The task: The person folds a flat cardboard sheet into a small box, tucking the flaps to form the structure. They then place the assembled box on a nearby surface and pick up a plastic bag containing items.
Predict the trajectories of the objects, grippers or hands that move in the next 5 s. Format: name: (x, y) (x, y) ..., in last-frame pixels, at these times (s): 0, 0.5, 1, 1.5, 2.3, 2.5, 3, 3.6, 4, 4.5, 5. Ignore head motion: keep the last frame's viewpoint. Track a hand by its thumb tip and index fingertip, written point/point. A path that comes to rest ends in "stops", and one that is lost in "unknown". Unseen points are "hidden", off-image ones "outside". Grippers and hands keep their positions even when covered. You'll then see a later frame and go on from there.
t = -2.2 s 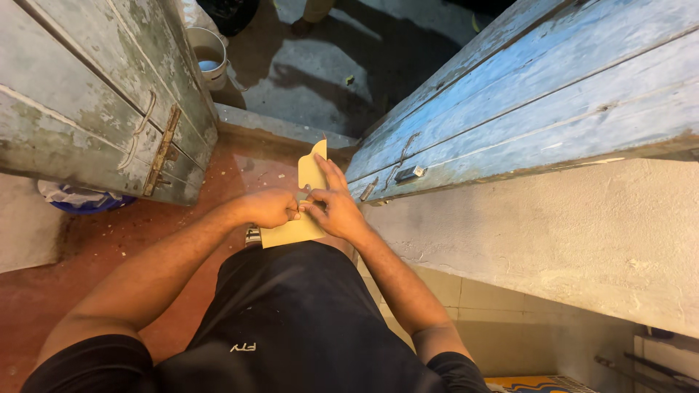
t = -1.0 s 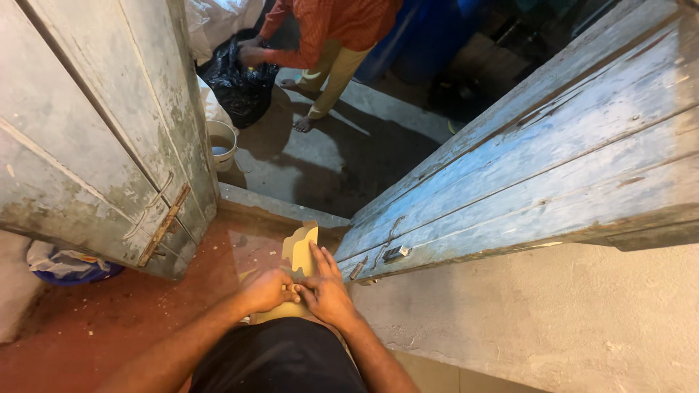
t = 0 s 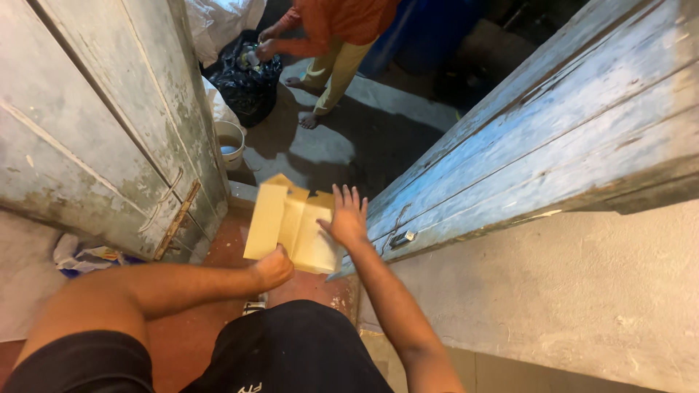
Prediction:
brown cardboard box: (293, 226) (297, 218) (294, 214) (298, 220) (274, 213) (280, 201) (285, 209) (269, 207) (271, 214) (260, 215) (265, 226)
left hand: (280, 271)/(274, 267) (277, 258)/(271, 248) (268, 250)/(261, 239) (263, 236)/(260, 228) (310, 207)/(302, 197) (297, 199)/(292, 194) (279, 196)/(275, 189) (305, 201)/(303, 197) (294, 202)/(292, 197) (292, 211)/(293, 213) (290, 216)/(286, 211)
right hand: (319, 218)/(334, 183) (311, 193)/(312, 168) (305, 179)/(313, 159) (323, 183)/(324, 180) (320, 216)/(318, 199) (320, 218)/(321, 199) (322, 223)/(327, 211) (320, 225)/(319, 202) (313, 236)/(310, 211) (304, 232)/(308, 209) (296, 233)/(304, 202)

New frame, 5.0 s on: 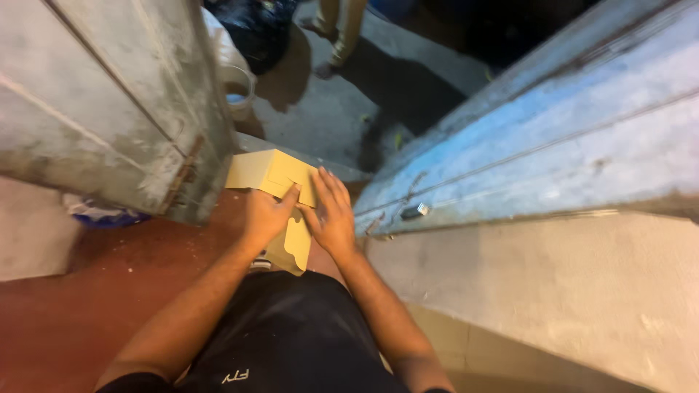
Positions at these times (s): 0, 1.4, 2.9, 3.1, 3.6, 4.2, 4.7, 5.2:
brown cardboard box: (275, 196) (297, 236) (298, 229) (297, 233) (299, 236) (300, 236) (324, 237) (325, 238)
left hand: (302, 187)/(299, 181) (310, 249)/(297, 244) (306, 248)/(308, 251) (304, 247)/(309, 246) (310, 244)/(313, 242) (315, 246)/(321, 237) (325, 271)/(331, 265) (304, 260)/(278, 239)
right hand: (308, 205)/(318, 173) (312, 225)/(319, 219) (331, 234)/(339, 234) (327, 232)/(334, 234) (327, 231)/(331, 231) (332, 234)/(338, 218) (355, 231)/(344, 227) (343, 263)/(348, 243)

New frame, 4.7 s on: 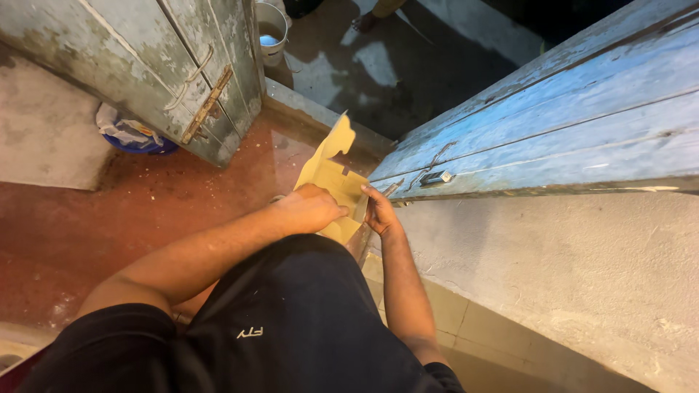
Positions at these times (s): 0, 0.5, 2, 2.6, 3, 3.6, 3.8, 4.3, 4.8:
brown cardboard box: (333, 186) (334, 188) (264, 245) (295, 226) (282, 211) (213, 181) (198, 206) (167, 254) outside
left hand: (330, 217)/(336, 213) (310, 205)/(287, 180) (255, 221)/(269, 197) (292, 208)/(301, 195) (269, 196)/(274, 190) (224, 189)/(226, 180) (186, 198)/(193, 192) (118, 269)/(128, 247) outside
right hand: (365, 186)/(355, 181) (348, 216)/(357, 198) (300, 257)/(301, 249) (312, 262)/(313, 253) (284, 252)/(303, 248) (218, 227)/(239, 207) (232, 243)/(254, 229) (197, 290)/(218, 263) (21, 253)/(41, 220)

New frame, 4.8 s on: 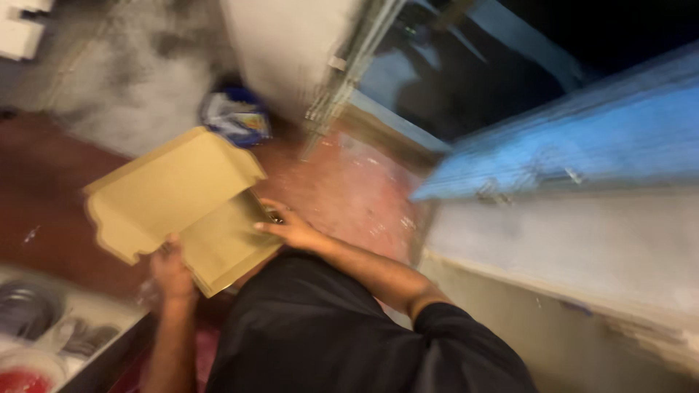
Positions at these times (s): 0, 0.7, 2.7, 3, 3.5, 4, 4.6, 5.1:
brown cardboard box: (186, 211) outside hidden hidden hidden hidden hidden hidden
left hand: (174, 233)/(173, 225) outside outside unknown
right hand: (258, 224)/(257, 199) outside unknown

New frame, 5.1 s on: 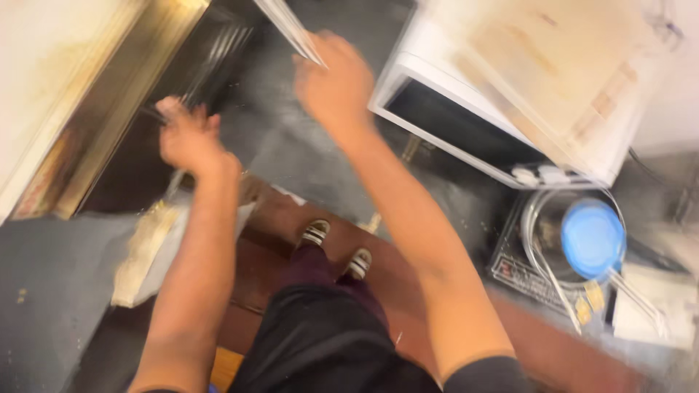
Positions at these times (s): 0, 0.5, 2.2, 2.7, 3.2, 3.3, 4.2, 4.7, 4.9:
black and silver plastic bag: hidden hidden hidden hidden (485, 391) (525, 392) outside outside outside
left hand: (180, 111)/(192, 110) (348, 231)/(339, 215) unknown
right hand: (302, 67)/(299, 45) (357, 210)/(362, 200) (378, 358)/(373, 358) (390, 366)/(383, 364) (410, 362)/(404, 357) (415, 366)/(410, 361) outside outside outside

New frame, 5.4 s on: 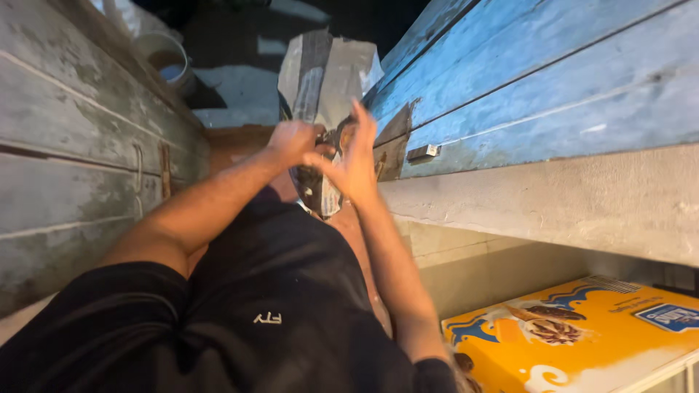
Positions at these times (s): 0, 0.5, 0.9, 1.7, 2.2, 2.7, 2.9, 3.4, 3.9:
black and silver plastic bag: (325, 104) (293, 90) (318, 94) (324, 111) (319, 109) (313, 109) (319, 106) (324, 101) (323, 92)
left hand: (331, 155)/(320, 142) (329, 138)/(320, 126) (343, 159)/(340, 148) (260, 82)/(242, 25) (252, 73)/(209, 45) (234, 62)/(189, 19) (252, 103)/(216, 68) (247, 143)/(226, 125) (233, 159)/(217, 150)
right hand: (311, 164)/(362, 122) (336, 84)/(353, 79) (340, 136)/(348, 136) (345, 151)/(345, 156) (342, 152)/(340, 159) (341, 153)/(341, 157) (343, 151)/(342, 156) (348, 142)/(346, 149) (346, 135)/(343, 143)

